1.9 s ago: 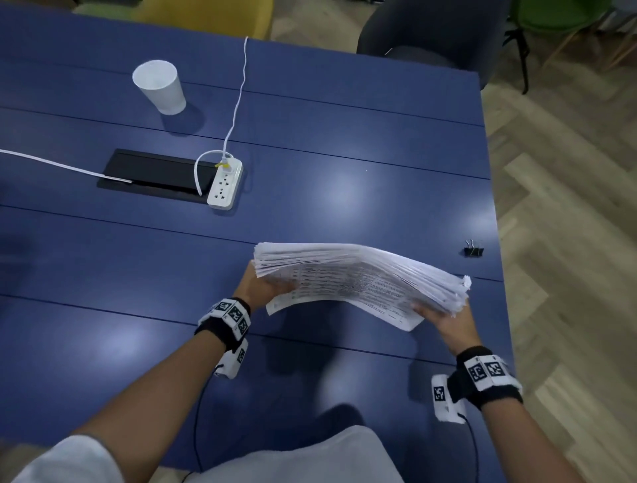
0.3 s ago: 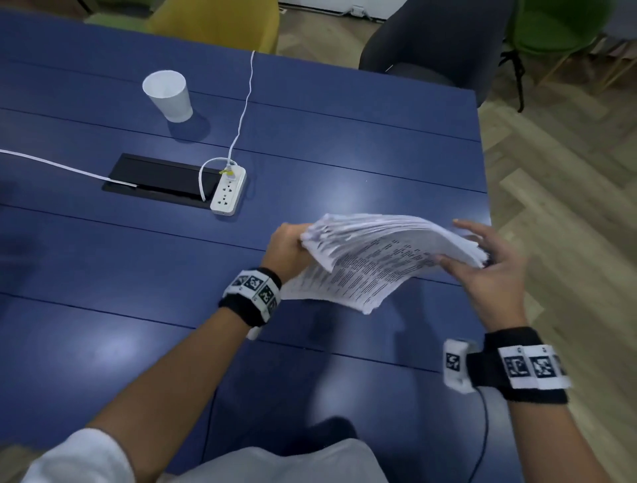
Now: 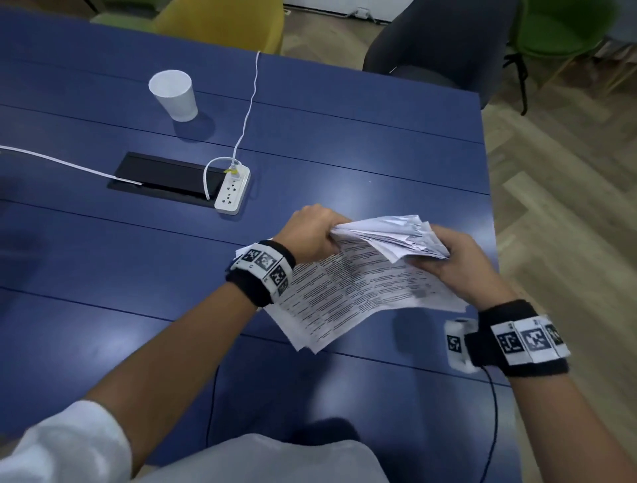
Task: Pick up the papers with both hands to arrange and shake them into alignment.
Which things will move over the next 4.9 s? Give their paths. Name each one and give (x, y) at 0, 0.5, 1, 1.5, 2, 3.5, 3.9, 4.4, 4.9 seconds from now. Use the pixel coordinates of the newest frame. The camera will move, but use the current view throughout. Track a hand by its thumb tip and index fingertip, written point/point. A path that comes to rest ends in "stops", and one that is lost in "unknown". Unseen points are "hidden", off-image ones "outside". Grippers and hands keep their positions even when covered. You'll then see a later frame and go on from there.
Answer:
stack of printed white papers: (360, 279) (372, 284) (356, 271) (354, 267) (382, 248) (383, 241) (386, 242) (367, 242) (380, 237)
left hand: (336, 246)/(342, 245) (294, 280)/(289, 249) (304, 289)/(290, 264) (292, 303)/(283, 264) (359, 248)/(363, 206) (346, 233)/(341, 215) (345, 234)/(343, 211) (340, 227)/(346, 206) (346, 215)/(349, 210)
right hand: (404, 263)/(402, 243) (433, 285)/(437, 268) (408, 306)/(414, 286) (396, 293)/(408, 279) (412, 224)/(419, 228) (412, 248)/(425, 234) (429, 244)/(464, 195) (414, 241)/(405, 198) (409, 237)/(421, 216)

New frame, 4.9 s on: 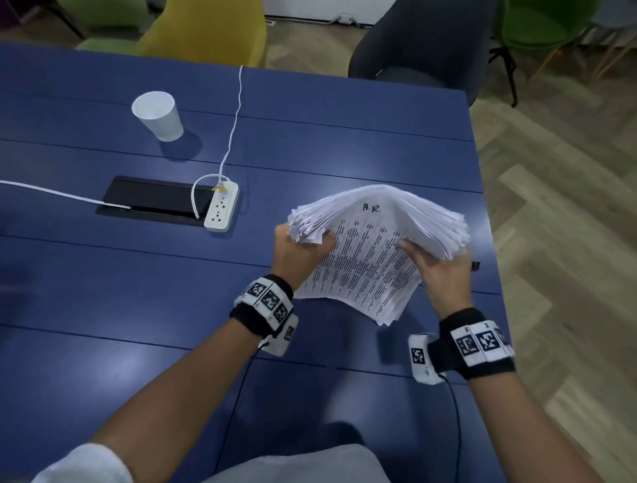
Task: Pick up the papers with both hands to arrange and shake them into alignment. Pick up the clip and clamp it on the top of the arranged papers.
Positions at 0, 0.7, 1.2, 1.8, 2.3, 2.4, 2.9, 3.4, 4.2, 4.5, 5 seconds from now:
stack of printed white papers: (368, 251) (375, 272) (379, 312) (381, 314) (382, 314) (383, 313) (382, 312) (384, 310) (383, 305) (380, 299) (382, 295)
black binder clip: (476, 266) (476, 266) (476, 266) (476, 266) (467, 262) (463, 263) (406, 222) (387, 227) (382, 232) (378, 227) (382, 225)
left hand: (332, 230)/(334, 225) (348, 262)/(343, 243) (343, 247)/(339, 207) (352, 259)/(357, 242) (356, 255)/(361, 245) (358, 254)/(361, 244) (363, 251)/(365, 241) (366, 252)/(367, 241) (364, 247)/(366, 235) (360, 243)/(360, 232) (365, 237)/(368, 227)
right hand: (398, 249)/(409, 227) (401, 272)/(411, 254) (396, 280)/(397, 269) (397, 276)/(400, 265) (481, 263)/(471, 257) (476, 263)/(468, 258) (409, 233)/(409, 218) (390, 234)/(392, 220) (384, 231)/(381, 216) (379, 259)/(382, 252) (381, 247)/(380, 230)

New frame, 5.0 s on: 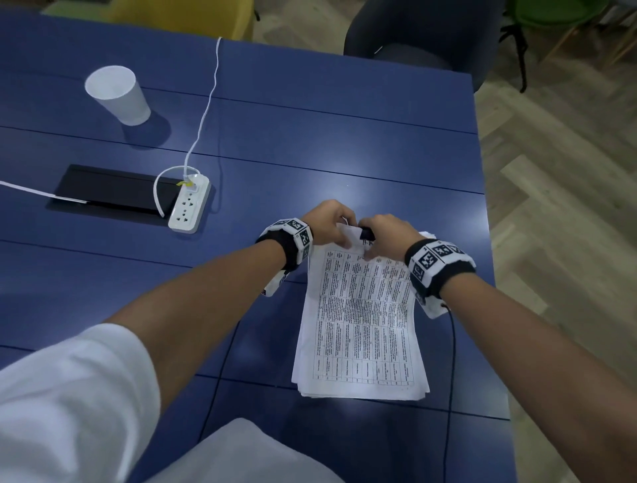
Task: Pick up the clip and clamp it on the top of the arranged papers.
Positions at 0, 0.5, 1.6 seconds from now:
stack of printed white papers: (362, 314) (367, 277) (431, 223)
black binder clip: (366, 234) (404, 198) (443, 162)
left hand: (347, 247)/(350, 236) (340, 288)/(331, 278) (406, 237)/(384, 218)
right hand: (365, 258)/(364, 238) (386, 231)/(398, 213) (460, 235)/(480, 231)

